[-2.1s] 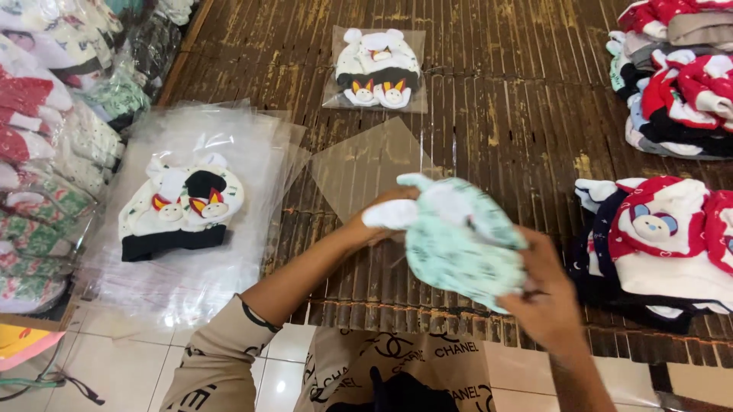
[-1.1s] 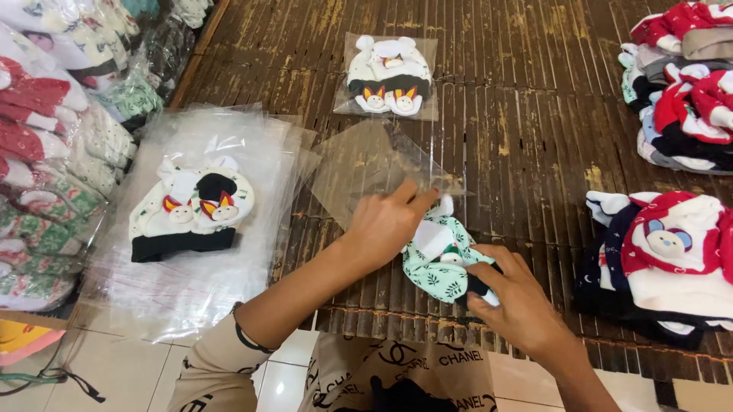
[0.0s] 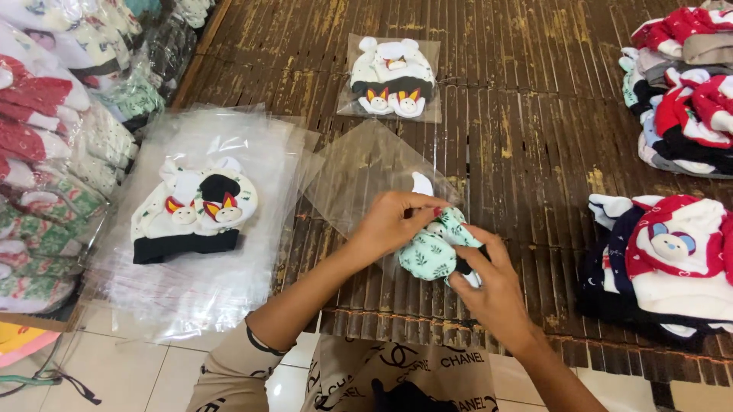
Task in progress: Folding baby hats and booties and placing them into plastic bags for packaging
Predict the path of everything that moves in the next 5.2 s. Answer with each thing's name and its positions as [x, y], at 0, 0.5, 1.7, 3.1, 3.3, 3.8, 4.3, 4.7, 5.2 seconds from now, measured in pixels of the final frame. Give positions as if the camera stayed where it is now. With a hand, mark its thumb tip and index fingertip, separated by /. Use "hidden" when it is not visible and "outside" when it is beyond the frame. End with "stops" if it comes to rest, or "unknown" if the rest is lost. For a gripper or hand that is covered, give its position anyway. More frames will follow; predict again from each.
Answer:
mint green baby hat with matching booties: [438, 244] [440, 244] [424, 220] [417, 215] [415, 213] [398, 189] [410, 234] [395, 212] [389, 216]
clear plastic bag: [378, 183] [389, 181] [398, 190] [390, 190] [394, 189] [379, 176] [388, 208] [380, 194] [375, 198]
left hand: [435, 214]/[447, 204] [430, 254]/[438, 202] [417, 279]/[414, 225] [419, 268]/[420, 224] [413, 260]/[425, 225] [401, 237]/[416, 209] [404, 292]/[421, 241] [404, 268]/[421, 239] [402, 281]/[393, 231]
right hand: [454, 275]/[451, 247] [463, 257]/[464, 231] [469, 237]/[469, 212] [481, 262]/[481, 232] [417, 306]/[425, 257] [421, 242]/[414, 210] [420, 313]/[423, 274] [413, 283]/[411, 245] [452, 267]/[441, 247]

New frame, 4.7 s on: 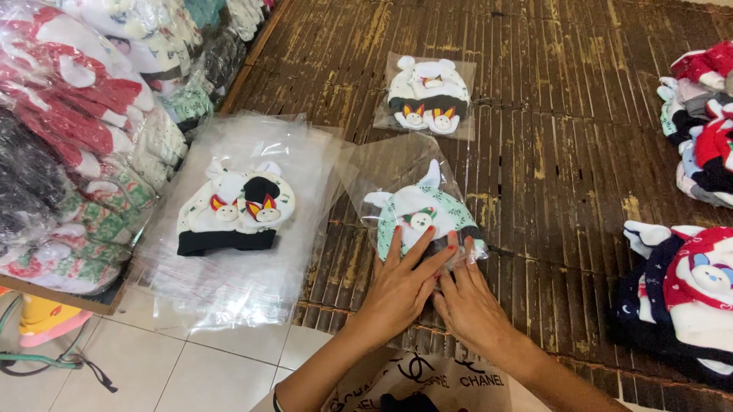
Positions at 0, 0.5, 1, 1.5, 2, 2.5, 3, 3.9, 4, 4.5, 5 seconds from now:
mint green baby hat with matching booties: [425, 224] [418, 227] [425, 228] [443, 251] [448, 230] [447, 216] [442, 207] [441, 198] [441, 199] [453, 193] [442, 206]
clear plastic bag: [412, 206] [406, 209] [419, 215] [441, 238] [446, 225] [448, 221] [444, 227] [442, 221] [442, 222] [455, 195] [444, 207]
left hand: [431, 279]/[450, 252] [428, 292]/[423, 243] [399, 269]/[423, 252] [412, 301]/[416, 286] [430, 285]/[448, 258] [443, 282]/[461, 261] [437, 303]/[447, 269] [381, 246]/[377, 247] [381, 243]/[377, 244] [389, 222]/[387, 221] [393, 233]/[375, 221]
right hand: [438, 296]/[438, 258] [478, 282]/[469, 262] [477, 256]/[460, 233] [468, 324]/[468, 286] [450, 340]/[444, 319] [436, 276]/[426, 234] [430, 296]/[427, 250] [501, 251]/[502, 258] [503, 248]/[499, 254] [519, 225]/[519, 223] [503, 240]/[502, 235]

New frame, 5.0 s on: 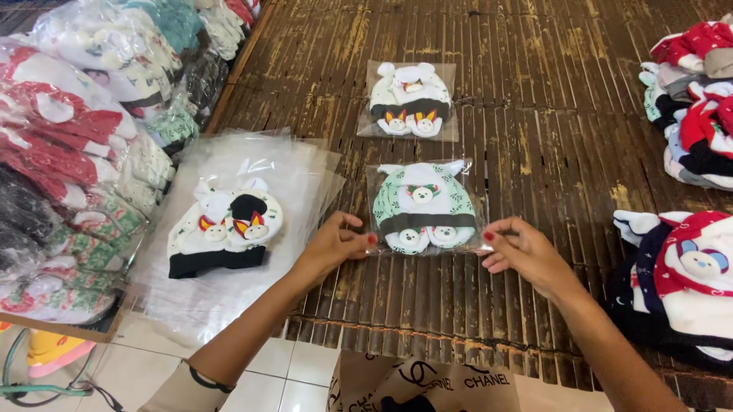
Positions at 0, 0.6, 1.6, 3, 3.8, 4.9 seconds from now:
mint green baby hat with matching booties: [424, 206] [432, 139] [408, 84] [400, 88] stops
clear plastic bag: [425, 207] [432, 139] [408, 87] [400, 92] stops
red and white baby hat: [695, 277] [695, 277] [695, 277] [442, 255] [430, 244] [441, 243]
red baby bootie with bear face: [699, 252] [699, 252] [699, 252] [423, 238] [403, 235] [410, 233]
red baby bootie with bear face: hidden hidden outside [476, 239] [452, 235] [512, 205]
left hand: [377, 237]/[360, 226] [392, 164]/[380, 137] [388, 95]/[379, 73] [405, 203]/[434, 223] [404, 238]/[381, 186] [384, 265]/[396, 236]
right hand: [487, 234]/[487, 229] [491, 158]/[490, 136] [451, 148]/[440, 133] [449, 276]/[436, 262] [457, 237]/[468, 215] [532, 220]/[520, 206]

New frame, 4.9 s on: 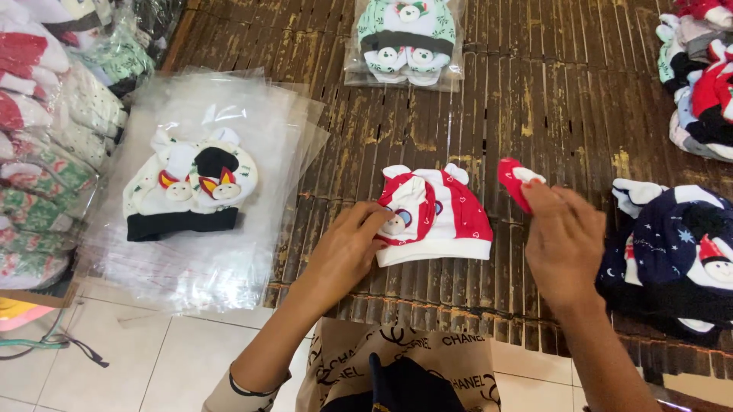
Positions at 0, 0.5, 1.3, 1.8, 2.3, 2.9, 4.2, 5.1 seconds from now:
red baby bootie with bear face: [405, 209] [423, 202] [516, 206] [432, 250] [413, 255] [408, 252] [412, 270] [412, 270]
red baby bootie with bear face: [521, 184] [513, 212] [513, 212] [513, 212] [513, 212] [513, 212] [509, 207] [446, 263]
left hand: [377, 244]/[391, 214] [414, 234]/[420, 222] [405, 225]/[405, 220] [421, 227]/[424, 220] [386, 241]/[393, 227] [396, 242]/[400, 233] [426, 239]/[431, 235] [438, 225]/[444, 222]
right hand: [540, 202]/[530, 186] [427, 247]/[418, 207] [526, 219]/[541, 199] [432, 254]/[431, 237] [454, 273]/[434, 249] [419, 263]/[417, 246] [512, 246]/[506, 218] [450, 276]/[432, 258]

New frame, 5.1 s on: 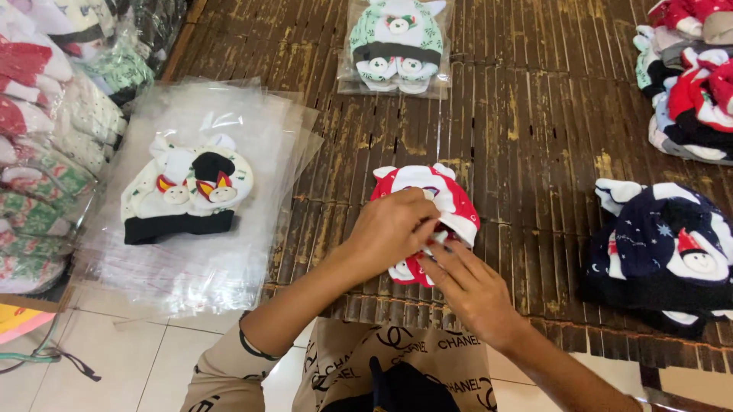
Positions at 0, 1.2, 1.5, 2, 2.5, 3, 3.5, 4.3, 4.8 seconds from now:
red baby bootie with bear face: [435, 259] [444, 256] [444, 253] [453, 253] [448, 253] [454, 261] stops
clear plastic bag: hidden hidden hidden hidden hidden hidden [269, 218] [395, 179] [418, 179]
left hand: [426, 221]/[431, 218] [401, 237]/[411, 228] [396, 246]/[408, 225] [343, 210]/[351, 201] [264, 188]/[257, 176] [253, 178]/[255, 178] [240, 183]/[233, 182] [390, 240]/[396, 233] [419, 228]/[431, 226]
right hand: [440, 272]/[422, 255] [454, 275]/[451, 251] [444, 262]/[448, 251] [452, 275]/[449, 252] [430, 268]/[421, 251] [322, 201]/[315, 201] [280, 170]/[280, 173] [476, 143]/[449, 152] [444, 230]/[444, 218]

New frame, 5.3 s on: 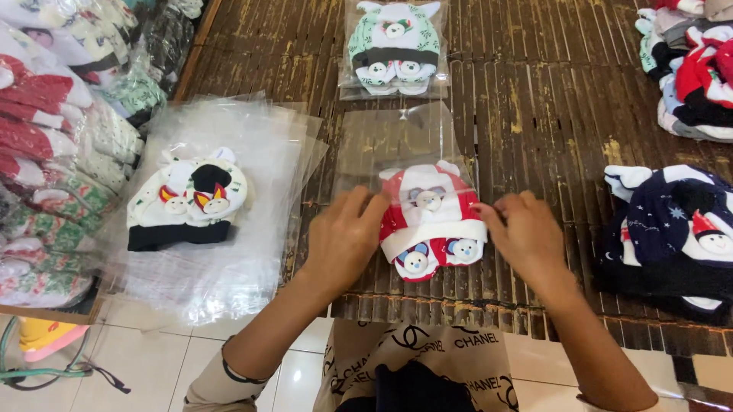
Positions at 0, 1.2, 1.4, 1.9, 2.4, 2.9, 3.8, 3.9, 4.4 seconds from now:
red and white baby hat: [429, 211] [447, 235] [448, 238] [558, 221] [484, 251] [483, 230] [466, 212] [452, 223] [426, 226]
clear plastic bag: [403, 172] [415, 169] [416, 169] [402, 155] [392, 180] [421, 175] [394, 187] [371, 188] [362, 186]
left hand: [377, 200]/[383, 203] [448, 246]/[453, 219] [444, 241]/[447, 230] [413, 186]/[418, 188] [443, 220]/[451, 210] [444, 224]/[458, 210] [463, 256]/[466, 223] [458, 252]/[459, 217] [434, 252]/[437, 224]
right hand: [481, 211]/[500, 214] [437, 317]/[453, 243] [452, 299]/[461, 261] [578, 295]/[578, 243] [514, 300]/[493, 267] [492, 275]/[483, 243] [475, 276]/[474, 246] [471, 287]/[468, 256] [452, 275]/[443, 240]

